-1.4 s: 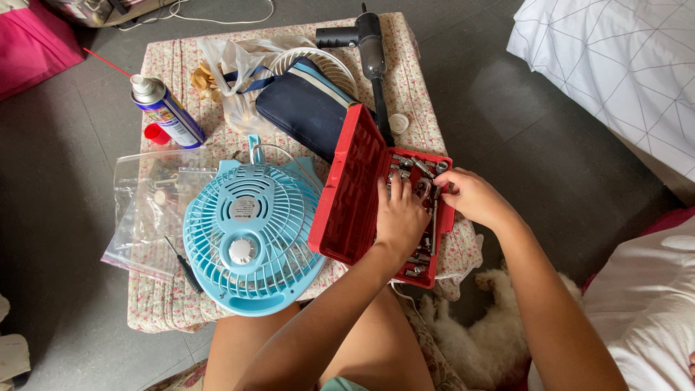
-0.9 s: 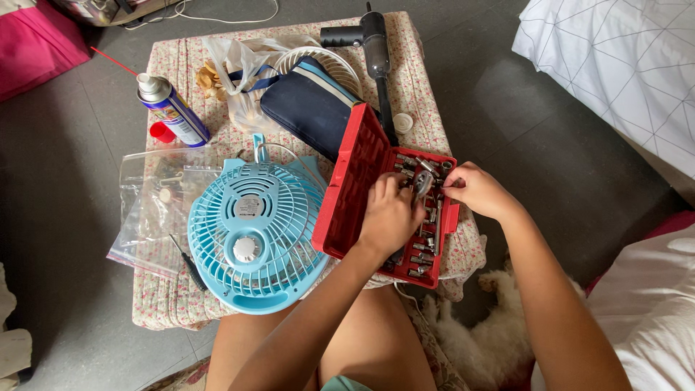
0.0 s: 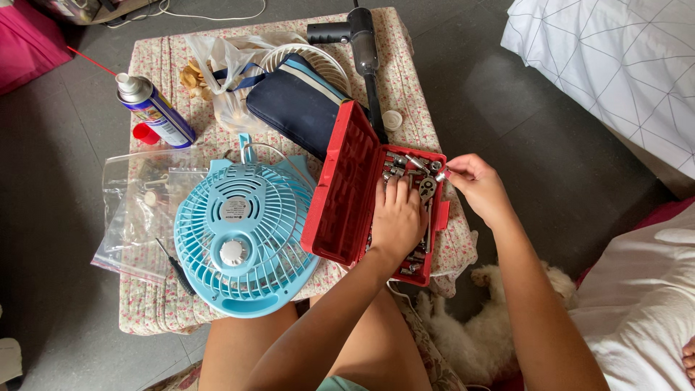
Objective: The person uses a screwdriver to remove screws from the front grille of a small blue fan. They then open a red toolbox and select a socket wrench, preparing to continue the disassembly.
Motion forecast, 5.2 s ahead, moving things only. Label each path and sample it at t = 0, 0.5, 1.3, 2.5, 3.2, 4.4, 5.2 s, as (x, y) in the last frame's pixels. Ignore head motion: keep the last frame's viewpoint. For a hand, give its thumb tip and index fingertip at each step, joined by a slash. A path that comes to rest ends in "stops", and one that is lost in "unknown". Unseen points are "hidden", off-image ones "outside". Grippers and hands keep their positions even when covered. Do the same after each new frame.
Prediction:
red plastic socket set toolbox: (375, 200) (375, 200) (375, 200) (375, 200) (375, 200) (385, 203) (404, 207)
small chrome socket: (441, 176) (437, 175) (409, 254) (378, 271) (383, 265) stops
left hand: (426, 206)/(410, 191) (421, 213)/(411, 203) (370, 258)/(378, 248) (368, 280)/(370, 264) (371, 273)/(369, 256) (366, 159)/(343, 124) (445, 236)/(442, 191)
right hand: (447, 174)/(447, 169) (435, 180)/(438, 170) (417, 261)/(415, 252) (389, 277)/(389, 270) (402, 264)/(402, 258) (464, 180)/(458, 173) (456, 201)/(448, 196)

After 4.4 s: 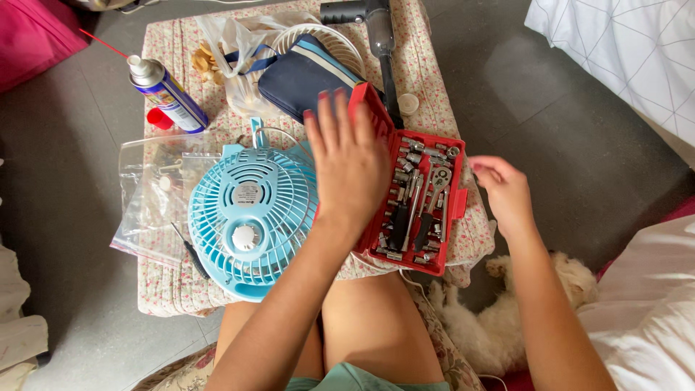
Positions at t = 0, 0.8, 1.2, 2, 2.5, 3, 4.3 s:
red plastic socket set toolbox: (395, 189) (415, 194) (416, 191) (413, 188) (406, 188) (403, 189) (397, 191)
left hand: (376, 144)/(353, 107) (456, 224)/(454, 178) (460, 225)/(445, 173) (453, 223)/(441, 161) (370, 181)/(375, 145) stops
right hand: (477, 167)/(470, 160) (468, 189)/(460, 184) (468, 197)/(460, 189) (462, 200)/(455, 195) (440, 239)/(439, 225) (434, 241)/(437, 233) (432, 250)/(433, 239)

